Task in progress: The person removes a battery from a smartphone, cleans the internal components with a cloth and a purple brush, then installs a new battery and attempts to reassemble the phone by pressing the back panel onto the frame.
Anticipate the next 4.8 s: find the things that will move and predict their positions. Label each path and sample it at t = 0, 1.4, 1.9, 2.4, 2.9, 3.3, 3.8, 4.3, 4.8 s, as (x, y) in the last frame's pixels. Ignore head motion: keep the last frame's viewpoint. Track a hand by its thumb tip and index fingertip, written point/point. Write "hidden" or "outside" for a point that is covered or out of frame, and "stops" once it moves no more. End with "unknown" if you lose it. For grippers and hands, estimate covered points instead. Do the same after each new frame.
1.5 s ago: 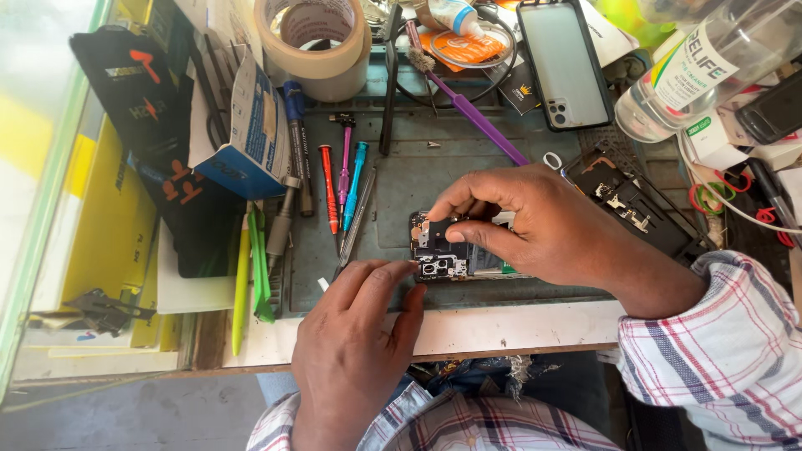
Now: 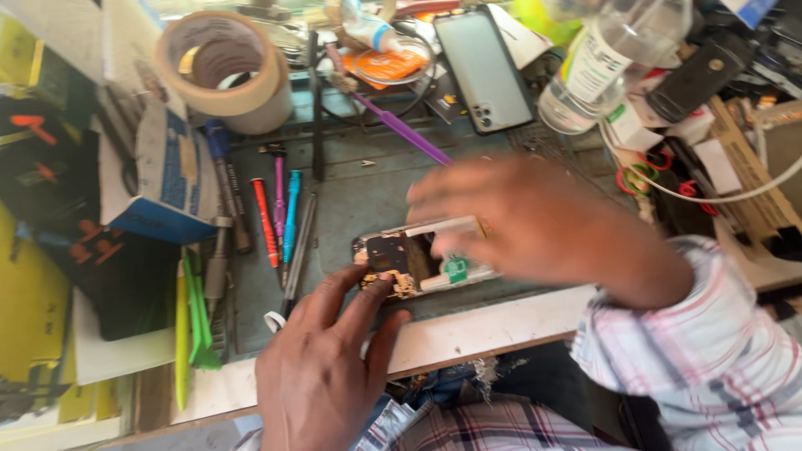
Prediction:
purple-edged phone midframe: hidden (550, 175) (405, 154) (400, 169) stops
small black and silver loudspeaker module: (556, 202) (556, 202) (556, 202) (556, 202) (551, 197) (570, 175) (555, 203) (567, 236) (549, 254)
left hand: (399, 314)/(384, 278) (388, 286)/(380, 261) (390, 287)/(382, 264) (391, 293)/(379, 264) stops
right hand: (443, 247)/(421, 217) (590, 151)/(595, 131) (430, 134)/(431, 120) (530, 156)/(533, 144) (540, 211)/(541, 172) (568, 197)/(551, 169) (555, 222)/(537, 197) (548, 251)/(529, 230) (541, 259)/(540, 246)

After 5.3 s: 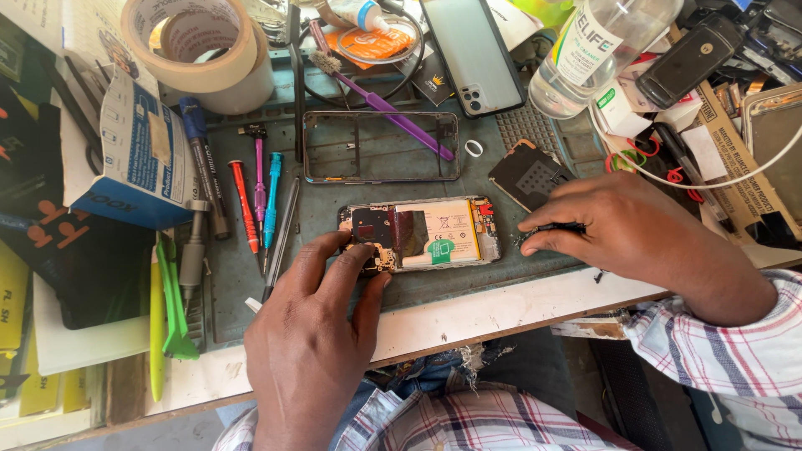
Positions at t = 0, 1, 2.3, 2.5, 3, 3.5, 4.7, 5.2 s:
small black and silver loudspeaker module: (549, 228) (569, 221) (516, 217) (501, 227) (490, 231) (486, 231) (485, 234) (510, 217)
right hand: (526, 253)/(522, 228) (566, 238)/(552, 213) (529, 218)/(509, 189) (513, 214)/(493, 194) (496, 226)/(475, 197) (493, 249)/(469, 201) (498, 213)/(476, 199) (526, 192)/(504, 180)

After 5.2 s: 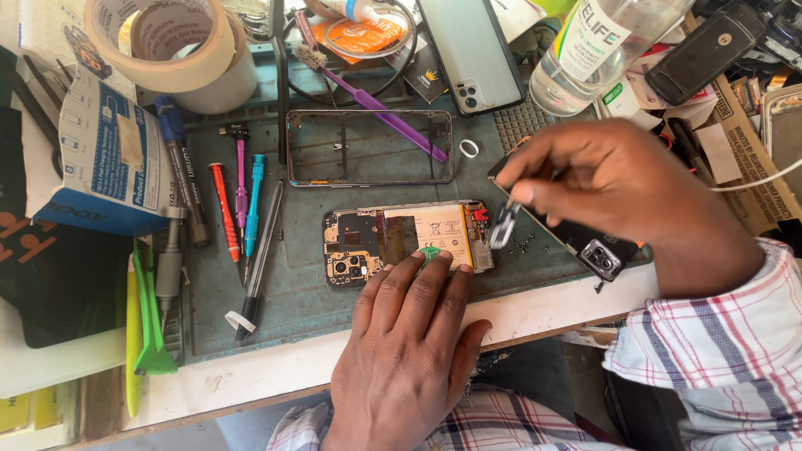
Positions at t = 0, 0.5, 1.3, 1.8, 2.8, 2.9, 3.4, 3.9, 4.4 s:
small black and silver loudspeaker module: (506, 222) (484, 187) (477, 236) (495, 220) (479, 236) stops
left hand: (482, 326)/(459, 269) (480, 325)/(457, 263) (468, 261)/(460, 224) (481, 271)/(465, 248) (475, 298)/(457, 257) (476, 298)/(458, 260) (474, 297)/(457, 264) (475, 296)/(458, 264) (481, 300)/(467, 259)
right hand: (523, 196)/(500, 184) (529, 194)/(523, 174) (517, 228)/(513, 204) (526, 208)/(490, 187) (477, 223)/(456, 197) (472, 228)/(449, 200) (489, 240)/(458, 215) (487, 234)/(460, 209) (475, 247)/(456, 209)

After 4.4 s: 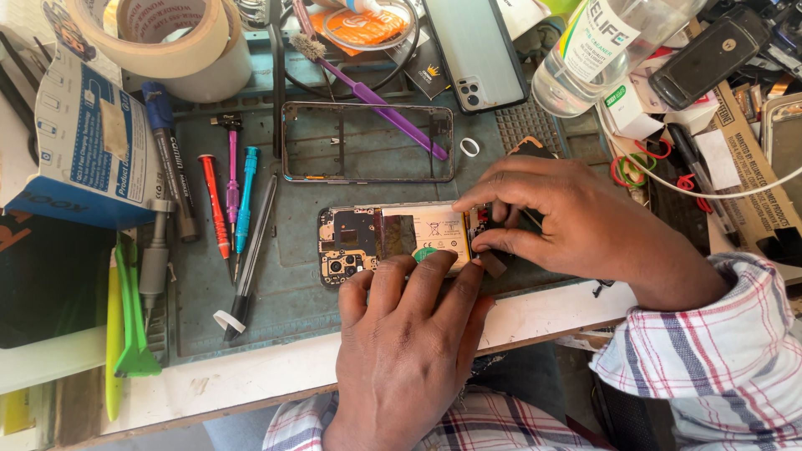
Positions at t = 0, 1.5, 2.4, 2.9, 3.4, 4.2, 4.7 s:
left hand: (485, 305)/(471, 262) (489, 313)/(467, 255) (506, 330)/(483, 246) (522, 332)/(481, 244) (531, 324)/(483, 238) (532, 321)/(490, 228) (523, 315)/(491, 210)
right hand: (479, 249)/(461, 208) (496, 256)/(483, 208) (501, 257)/(478, 208) (595, 121)/(593, 117) (636, 105)/(645, 101) (587, 141)/(592, 127) (520, 278)/(505, 260)

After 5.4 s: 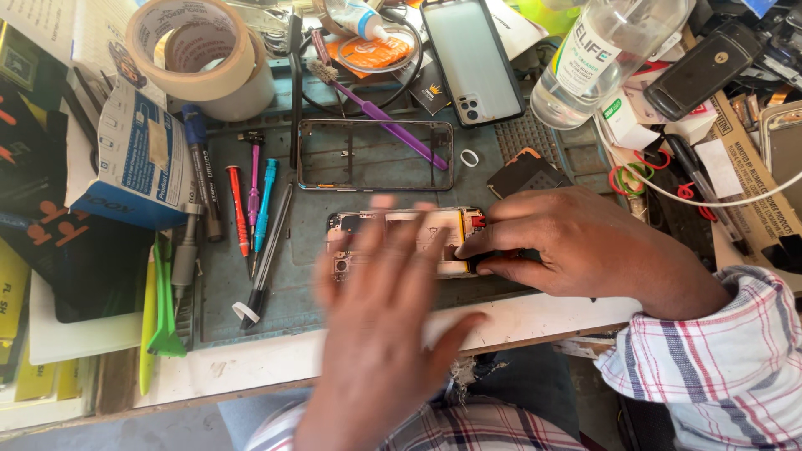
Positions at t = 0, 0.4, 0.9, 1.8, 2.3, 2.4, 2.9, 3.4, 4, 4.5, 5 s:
purple-edged phone midframe: (375, 155) (375, 155) (375, 155) (375, 155) (393, 154) (414, 174) (399, 253) stops
left hand: (481, 314)/(437, 222) (406, 313)/(354, 248) (417, 318)/(362, 248) (411, 322)/(349, 250) (377, 308)/(330, 251) (328, 308)/(301, 255) (307, 310)/(291, 246) (334, 301)/(314, 256) (331, 299)/(315, 256) (346, 303)/(309, 247) (356, 306)/(307, 236)
right hand: (494, 274)/(468, 250) (483, 266)/(467, 248) (482, 264)/(465, 244) (433, 206)/(400, 116) (461, 202)/(433, 107) (486, 224)/(454, 130) (481, 291)/(442, 201) (472, 292)/(428, 197) (449, 293)/(407, 182) (451, 296)/(411, 182) (448, 293)/(420, 181)

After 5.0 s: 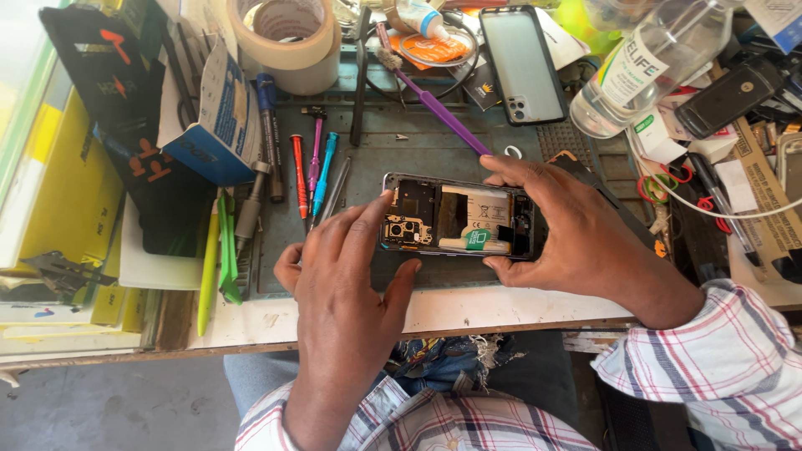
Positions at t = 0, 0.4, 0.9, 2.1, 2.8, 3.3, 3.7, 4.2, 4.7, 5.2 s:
opened smartphone with exposed battery: (457, 218) (462, 202) (474, 196) (465, 204) (461, 204) (455, 209) (454, 209) (452, 214) (454, 218) (457, 219)
purple-edged phone midframe: (459, 217) (465, 201) (477, 196) (465, 206) (461, 206) (454, 210) (454, 210) (452, 214) (455, 218) (458, 220)
small black and silver loudspeaker module: (523, 227) (535, 216) (558, 214) (544, 219) (542, 223) (539, 224) (542, 221) (541, 230) (543, 235) (546, 241)
left hand: (412, 268)/(382, 194) (436, 249)/(336, 159) (495, 254)/(470, 180) (505, 245)/(505, 227) (476, 236)/(478, 203) (468, 230)/(445, 166) (462, 228)/(468, 203) (461, 233)/(426, 159) (469, 241)/(427, 163) (470, 242)/(436, 163)
right hand: (493, 268)/(487, 157) (494, 250)/(516, 156) (523, 260)/(540, 156) (520, 260)/(514, 160) (520, 281)/(505, 168) (532, 275)/(507, 169) (554, 241)/(519, 171) (555, 232)/(516, 178) (560, 200)/(516, 190) (567, 192)/(543, 204)

